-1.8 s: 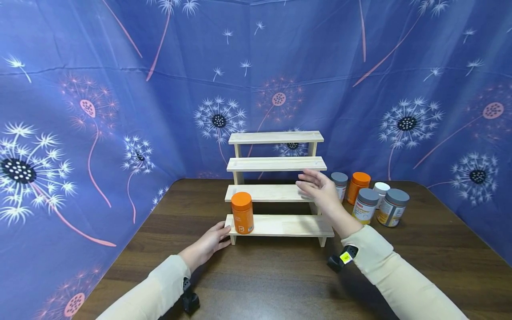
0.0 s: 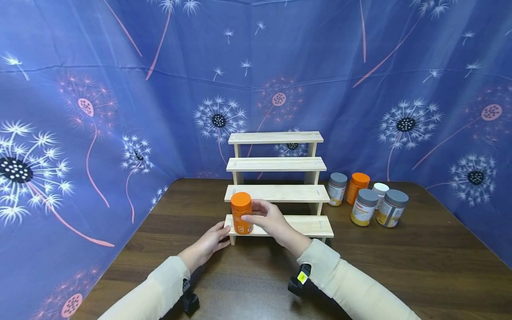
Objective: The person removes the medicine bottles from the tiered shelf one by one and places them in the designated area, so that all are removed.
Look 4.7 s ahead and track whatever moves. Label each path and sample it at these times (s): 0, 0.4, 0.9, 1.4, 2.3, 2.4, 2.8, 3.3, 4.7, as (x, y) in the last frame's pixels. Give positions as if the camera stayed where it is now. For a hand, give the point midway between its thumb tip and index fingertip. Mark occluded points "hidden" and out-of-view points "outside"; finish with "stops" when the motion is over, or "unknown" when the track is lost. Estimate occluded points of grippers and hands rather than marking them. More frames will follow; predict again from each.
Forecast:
orange medicine bottle: (242, 213) (240, 214) (240, 214) (244, 214) (265, 208) (268, 207) (280, 205) (295, 201) (340, 197)
right hand: (248, 210) (245, 214) (245, 216) (249, 217) (270, 211) (273, 210) (286, 207) (302, 202) (348, 198)

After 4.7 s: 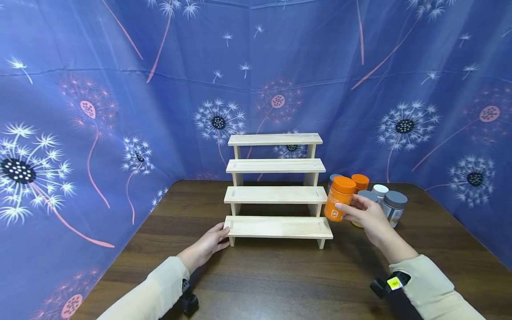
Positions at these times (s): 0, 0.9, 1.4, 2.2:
right hand: (347, 199) (350, 205) (349, 210) (346, 214)

